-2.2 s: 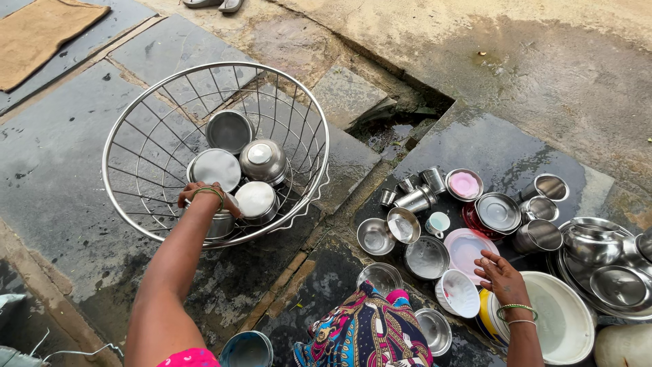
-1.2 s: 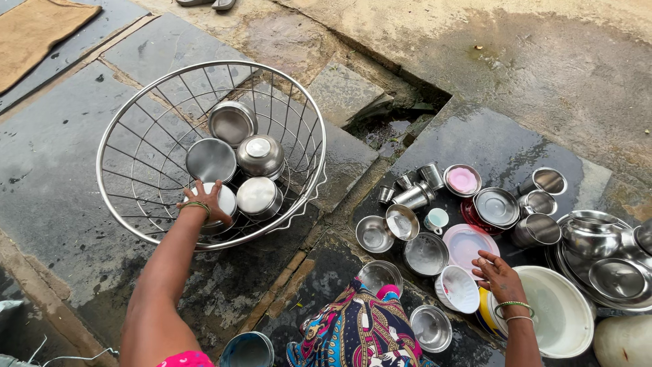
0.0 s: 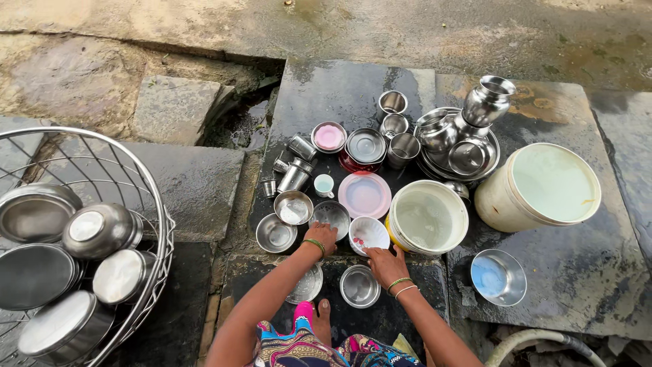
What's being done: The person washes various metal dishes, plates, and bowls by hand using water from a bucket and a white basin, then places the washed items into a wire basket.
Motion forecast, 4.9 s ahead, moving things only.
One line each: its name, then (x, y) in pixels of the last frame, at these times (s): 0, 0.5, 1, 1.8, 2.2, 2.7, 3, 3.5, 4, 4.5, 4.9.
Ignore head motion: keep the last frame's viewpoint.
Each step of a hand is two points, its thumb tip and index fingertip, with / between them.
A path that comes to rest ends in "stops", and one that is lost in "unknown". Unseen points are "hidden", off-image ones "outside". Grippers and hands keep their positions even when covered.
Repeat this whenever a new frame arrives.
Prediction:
round steel tiffin container: (329, 219) (324, 218) (341, 208) (309, 184) (293, 181) (321, 188) (323, 187) (320, 219) (313, 225) (333, 215) (324, 215)
round steel tiffin container: (304, 282) (304, 282) (304, 282) (304, 282) (328, 243) (339, 239) stops
left hand: (334, 247)/(332, 232) (340, 239)/(335, 231) (338, 239)/(348, 228) (303, 211)/(305, 211) (293, 211)/(297, 208) (321, 221)/(330, 205) (332, 219)/(333, 212) (310, 237)/(300, 238) (339, 236)/(332, 234) (311, 195)/(324, 205) (309, 197)/(328, 206)
right hand: (369, 262)/(364, 248) (369, 260)/(365, 245) (361, 219)/(366, 198) (333, 274)/(332, 239) (333, 266)/(336, 258) (336, 215)/(346, 197) (353, 196)/(353, 182) (346, 209)/(336, 204) (364, 205)/(360, 203) (325, 239)/(322, 214) (322, 239)/(333, 193)

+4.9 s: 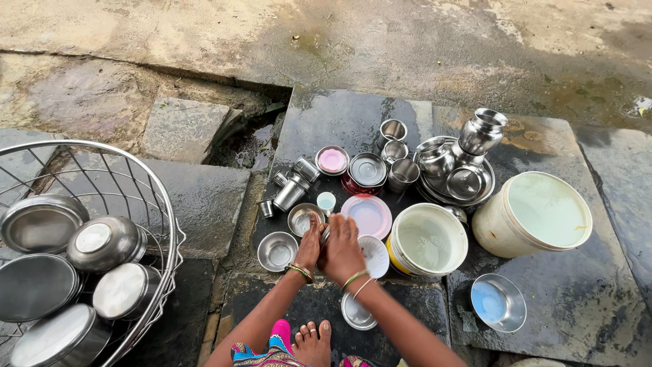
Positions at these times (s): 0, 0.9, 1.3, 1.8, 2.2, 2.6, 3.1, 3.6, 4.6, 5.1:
round steel tiffin container: (327, 234) (329, 224) (335, 223) (348, 221) (352, 201) (364, 217) (361, 199) (361, 203) (420, 238) (420, 240)
left hand: (312, 216)/(330, 226) (304, 208)/(338, 206) (303, 204)/(336, 197) (300, 200)/(329, 198) (326, 196)/(331, 186) (327, 181)/(337, 189) (331, 199)/(346, 194) (334, 194)/(347, 202) (334, 228)/(342, 229) (342, 235)/(349, 236)
right hand: (324, 259)/(336, 213) (325, 248)/(338, 200) (323, 250)/(343, 191) (377, 183)/(355, 170) (380, 185)/(374, 164) (393, 183)/(379, 190) (362, 238)/(346, 222) (344, 234)/(339, 230) (424, 258)/(417, 253) (404, 245)/(401, 235)

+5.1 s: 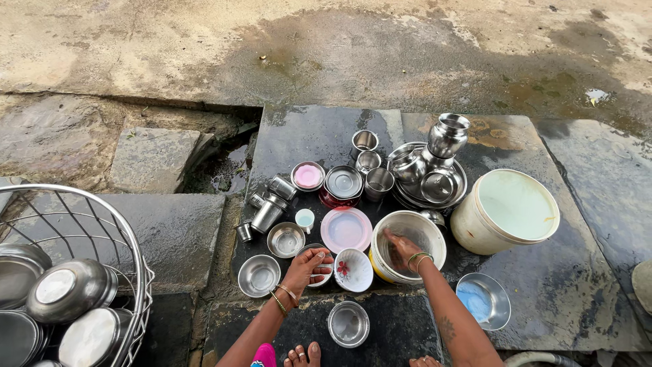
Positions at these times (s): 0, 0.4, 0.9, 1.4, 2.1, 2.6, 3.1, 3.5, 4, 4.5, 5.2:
round steel tiffin container: (397, 250) (397, 249) (404, 251) (422, 265) (448, 226) (437, 226) (387, 240) (359, 231) (289, 259) (64, 282) (129, 290)
left hand: (319, 255)/(326, 255) (325, 257)/(331, 257) (389, 227)/(396, 219) (418, 226)/(424, 225) (405, 237)/(408, 231) (413, 252)/(407, 191) (389, 278)/(392, 206) (367, 266)/(364, 188) (320, 274)/(289, 204) (97, 255)/(47, 210) (137, 259)/(111, 269)
right hand: (383, 257)/(379, 247) (404, 263)/(403, 263) (424, 271)/(413, 267) (453, 293)/(446, 265) (493, 245)/(471, 220) (463, 240)/(445, 226) (410, 246)/(393, 231) (399, 227)/(378, 223) (377, 228)/(365, 218) (381, 232)/(371, 221) (380, 238)/(370, 227)

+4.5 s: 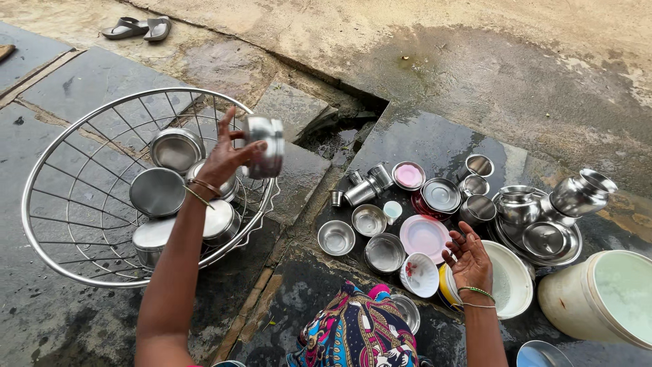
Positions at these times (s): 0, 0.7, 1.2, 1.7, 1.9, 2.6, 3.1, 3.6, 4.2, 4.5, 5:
round steel tiffin container: (263, 147) (250, 191) (247, 187) (249, 178) stops
round steel tiffin container: (385, 253) (385, 253) (385, 253) (385, 253) (385, 253) (374, 248) (364, 240) (388, 220) (410, 225) (401, 211) (393, 232)
left hand: (257, 149)/(231, 108) (255, 174)/(232, 176) (255, 181)/(236, 182) (262, 182)/(243, 164) (268, 145)/(250, 127) (362, 259)/(365, 249) (363, 267)/(361, 262) (381, 249)/(389, 240) (387, 242)/(388, 242) (389, 236)/(395, 232) (369, 247)/(381, 245)
right hand: (472, 237)/(463, 224) (467, 243)/(459, 230) (458, 240)/(450, 228) (447, 234)/(440, 225) (447, 235)/(439, 225) (444, 255)/(440, 248) (440, 254)/(435, 245) (408, 238)/(410, 227) (423, 227)/(429, 209) (418, 225)/(430, 206) (405, 238)/(412, 222)

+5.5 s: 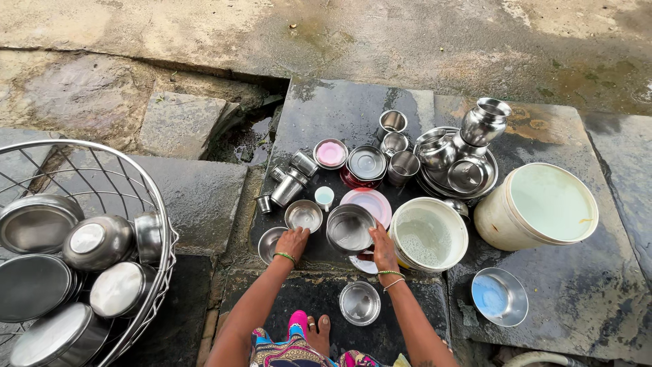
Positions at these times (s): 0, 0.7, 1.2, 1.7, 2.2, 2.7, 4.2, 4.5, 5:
round steel tiffin container: (350, 228) (341, 226) (335, 232) (320, 227) (330, 229) (328, 227) (335, 228) (353, 216) (366, 218)
small steel bowl: (304, 216) (333, 234) stops
left hand: (300, 238)/(304, 232) (336, 252)/(342, 232) (335, 253)/(326, 251) (337, 251)/(334, 252) (317, 196)/(324, 215) (313, 199)/(329, 216) (311, 207)/(337, 208) (332, 195)/(343, 196) (345, 193)/(358, 200)
right hand: (369, 228)/(368, 218) (361, 218)/(359, 205) (353, 216)/(342, 208) (361, 224)/(354, 219) (330, 237)/(329, 220) (327, 246)/(342, 201) (330, 244)/(337, 197) (376, 218)/(368, 201) (432, 210)/(419, 209)

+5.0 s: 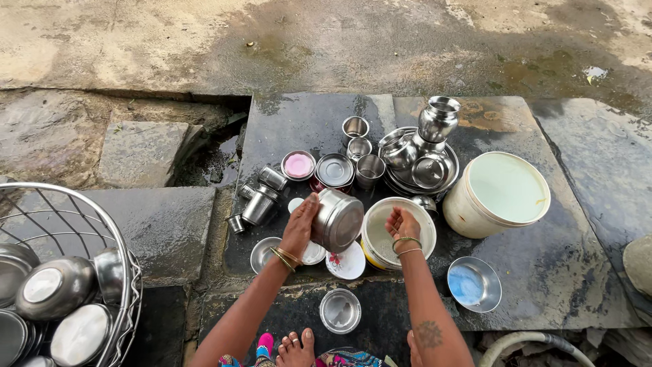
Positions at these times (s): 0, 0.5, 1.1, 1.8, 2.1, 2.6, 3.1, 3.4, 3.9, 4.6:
round steel tiffin container: (335, 220) (319, 229) (322, 236) (313, 236) (309, 246) (402, 215) (386, 230) (400, 235) stops
left hand: (313, 198)/(327, 204) (319, 214)/(320, 224) (331, 244)/(331, 231) (306, 258)/(310, 253) (306, 238)/(311, 222) (301, 241)/(304, 229) (337, 254)/(339, 246) (348, 257)/(351, 250) (364, 251)/(369, 241) (375, 250)/(380, 236)
right hand: (402, 207)/(390, 207) (365, 198)/(363, 204) (312, 214)/(305, 223) (333, 262)/(326, 242) (323, 252)/(324, 256) (433, 208)/(421, 211) (392, 246)/(391, 242) (389, 248)/(389, 246) (375, 226)/(378, 236) (389, 255)/(390, 248)

